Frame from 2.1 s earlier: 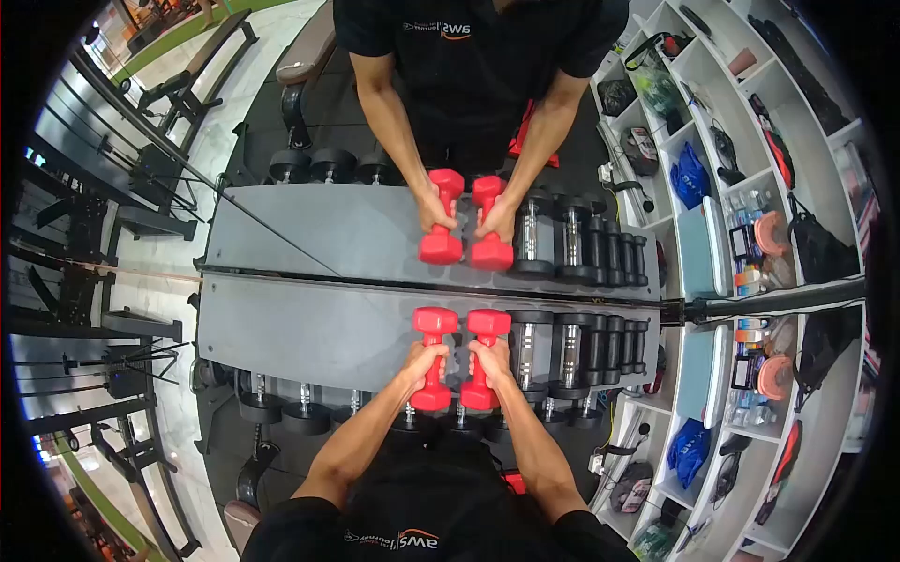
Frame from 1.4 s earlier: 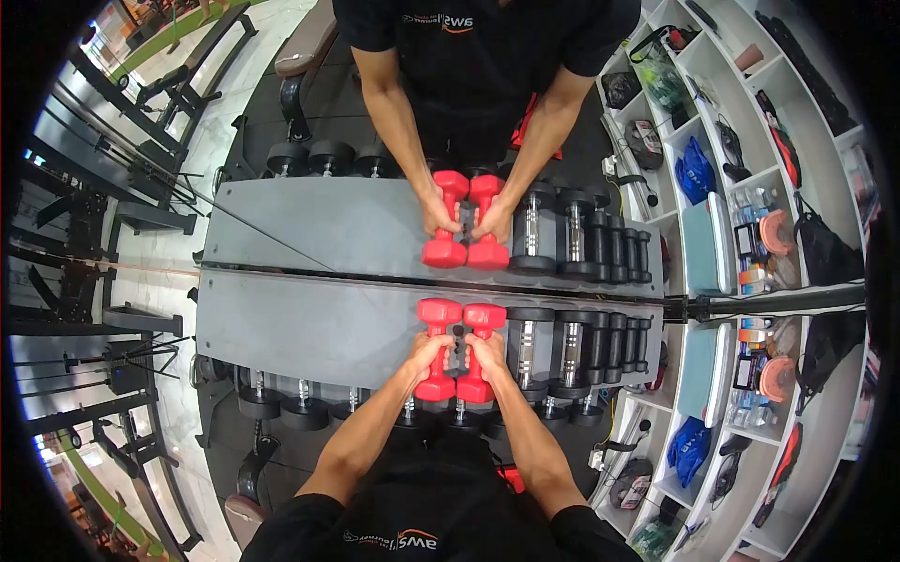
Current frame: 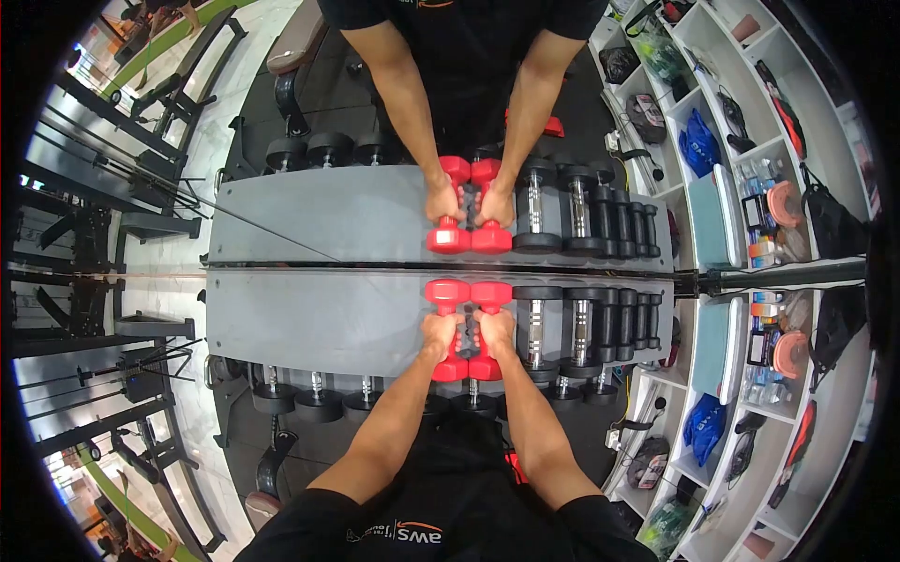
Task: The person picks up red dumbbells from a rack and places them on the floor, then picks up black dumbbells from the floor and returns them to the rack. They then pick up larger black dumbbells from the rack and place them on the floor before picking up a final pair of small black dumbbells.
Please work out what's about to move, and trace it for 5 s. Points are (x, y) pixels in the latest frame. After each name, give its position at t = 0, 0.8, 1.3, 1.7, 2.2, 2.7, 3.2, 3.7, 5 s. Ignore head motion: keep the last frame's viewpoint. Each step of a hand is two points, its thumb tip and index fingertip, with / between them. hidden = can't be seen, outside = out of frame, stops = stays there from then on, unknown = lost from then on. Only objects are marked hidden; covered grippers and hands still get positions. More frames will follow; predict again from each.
left hand: (461, 317)/(460, 323) (461, 318)/(459, 322) (466, 337)/(436, 320) (453, 399)/(458, 370) (467, 418)/(462, 380) (480, 432)/(473, 395) (513, 464)/(495, 433) (459, 514)/(439, 489) outside
right hand: (476, 313)/(478, 315) (475, 369)/(492, 342) (475, 378)/(479, 355) (481, 384)/(481, 358) (487, 423)/(487, 386) (502, 436)/(500, 397) (538, 468)/(542, 424) (514, 477)/(502, 436) outside

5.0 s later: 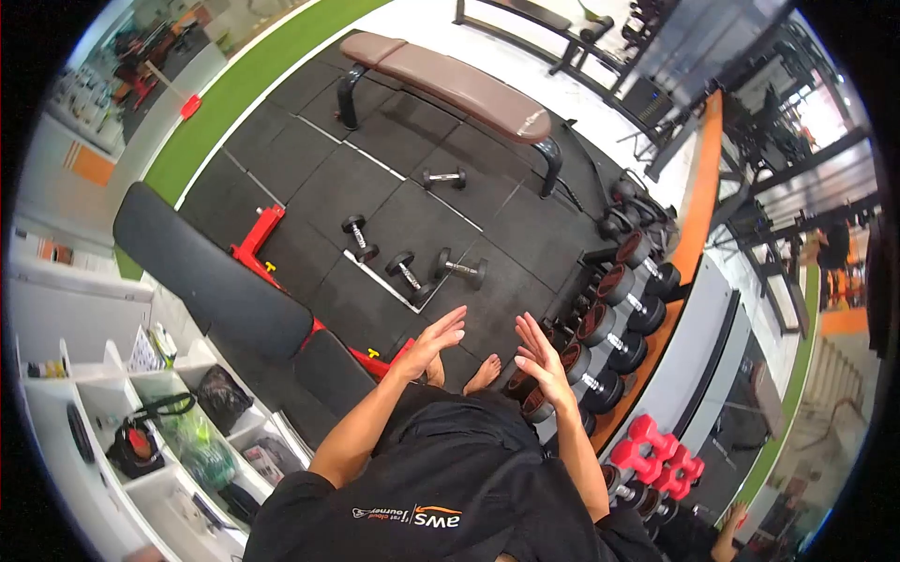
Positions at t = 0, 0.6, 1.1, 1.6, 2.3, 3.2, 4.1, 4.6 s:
left hand: (460, 333)/(463, 308) (481, 323)/(470, 294) (475, 272)/(465, 254) (472, 207)/(463, 195) (536, 123)/(519, 121) (410, 78)/(397, 85) (308, 147)/(302, 165) (295, 193)/(295, 217)
right hand: (518, 360)/(528, 315) (570, 352)/(573, 305) (551, 289)/(547, 250) (517, 227)/(508, 195) (572, 121)/(551, 103) (442, 57)/(421, 57) (310, 103)/(294, 125) (264, 143)/(260, 179)

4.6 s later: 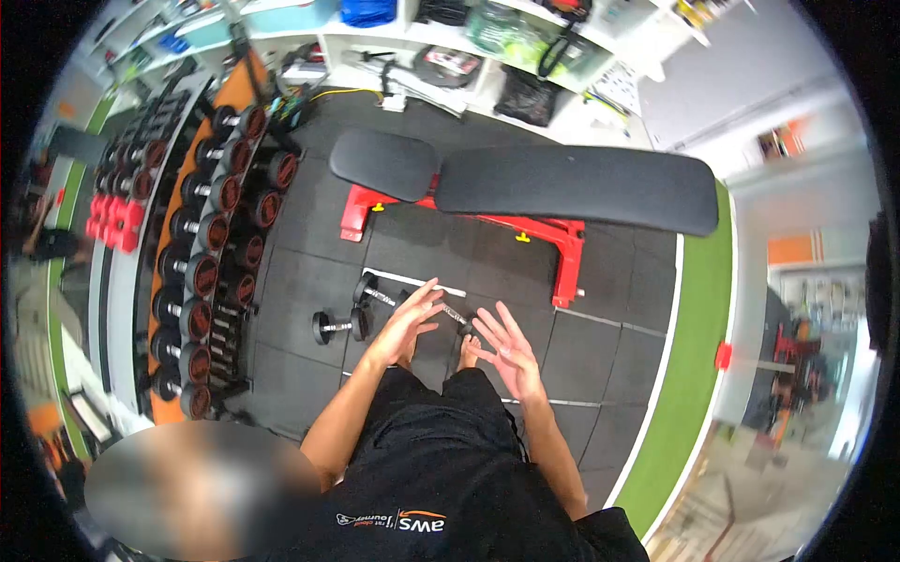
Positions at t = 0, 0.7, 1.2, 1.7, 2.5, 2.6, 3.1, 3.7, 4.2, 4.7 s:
black 5 kg dumbbell: (402, 409) (402, 409) (402, 409) (402, 409) (402, 409) (402, 409) (402, 409) (399, 407) (389, 390) (382, 379)
black 5 kg dumbbell: (457, 316) (457, 316) (457, 316) (457, 316) (457, 316) (457, 316) (457, 316) (442, 317) (426, 345) (419, 357)
left hand: (427, 303)/(434, 281) (410, 426)/(395, 391) (408, 515)/(391, 486) (424, 535)/(407, 510) (418, 444)/(406, 437) (412, 435)/(402, 430) (398, 417)/(395, 424) (392, 404)/(392, 407) (383, 388)/(384, 388) (373, 374)/(374, 375)
right hand: (505, 348)/(500, 304) (527, 379)/(496, 345) (482, 436)/(450, 411) unknown

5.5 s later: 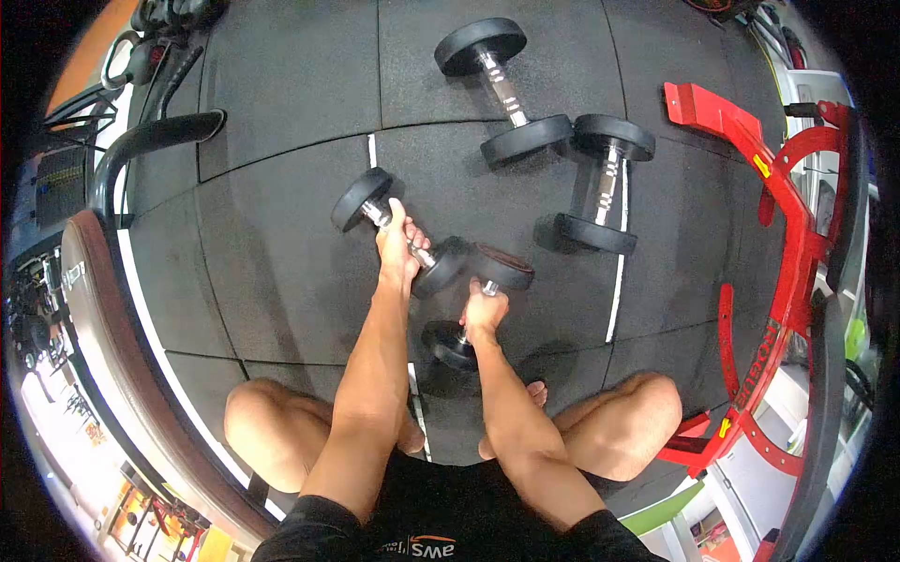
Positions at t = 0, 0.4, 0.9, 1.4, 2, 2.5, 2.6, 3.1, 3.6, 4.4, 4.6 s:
black 5 kg dumbbell: (401, 233) (400, 233) (399, 232) (399, 232) (398, 234) (391, 264) (395, 269) stops
left hand: (394, 198)/(404, 221) (404, 199)/(400, 222) (386, 190)/(409, 203) (399, 201)/(396, 221) (404, 206)/(395, 221) (407, 242)/(398, 252) (412, 249)/(405, 259) stops

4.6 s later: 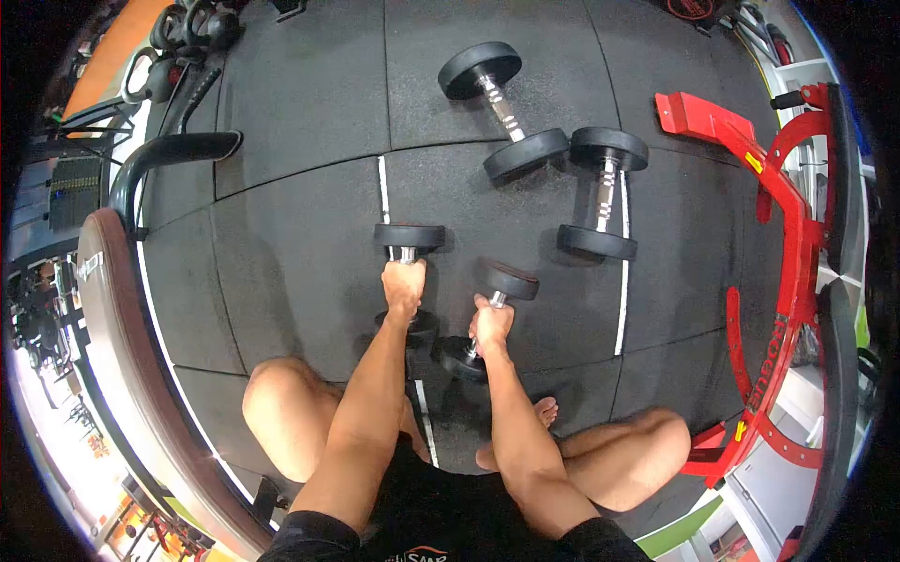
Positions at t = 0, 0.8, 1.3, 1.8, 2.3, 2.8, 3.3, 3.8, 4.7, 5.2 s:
black 5 kg dumbbell: (406, 284) (427, 343) outside hidden hidden hidden hidden hidden hidden hidden
black 5 kg dumbbell: (487, 319) (528, 425) outside hidden hidden hidden hidden hidden hidden hidden
left hand: (418, 262)/(416, 277) (443, 327)/(442, 333) outside unknown
right hand: (476, 295)/(479, 310) (513, 398)/(521, 410) outside unknown

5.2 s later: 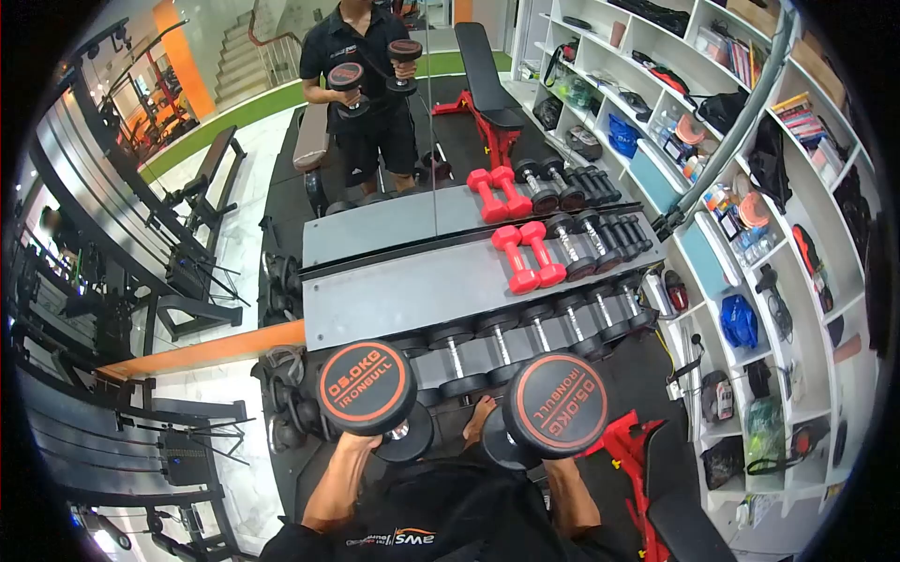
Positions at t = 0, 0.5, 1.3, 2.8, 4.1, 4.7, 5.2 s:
black 5 kg dumbbell: (381, 410) (428, 357) (420, 304) (430, 283) (438, 272) (440, 273) (440, 280)
black 5 kg dumbbell: (537, 420) (561, 330) (509, 275) (481, 268) stops
left hand: (386, 399)/(388, 415) (426, 350)/(426, 348) (420, 290)/(421, 291) (439, 275)/(442, 279) (449, 262)/(445, 265) (449, 264)/(445, 266) (443, 270)/(446, 275)
right hand: (527, 417)/(533, 423) (550, 335)/(555, 334) (492, 275)/(496, 273) (470, 264)/(471, 266) stops

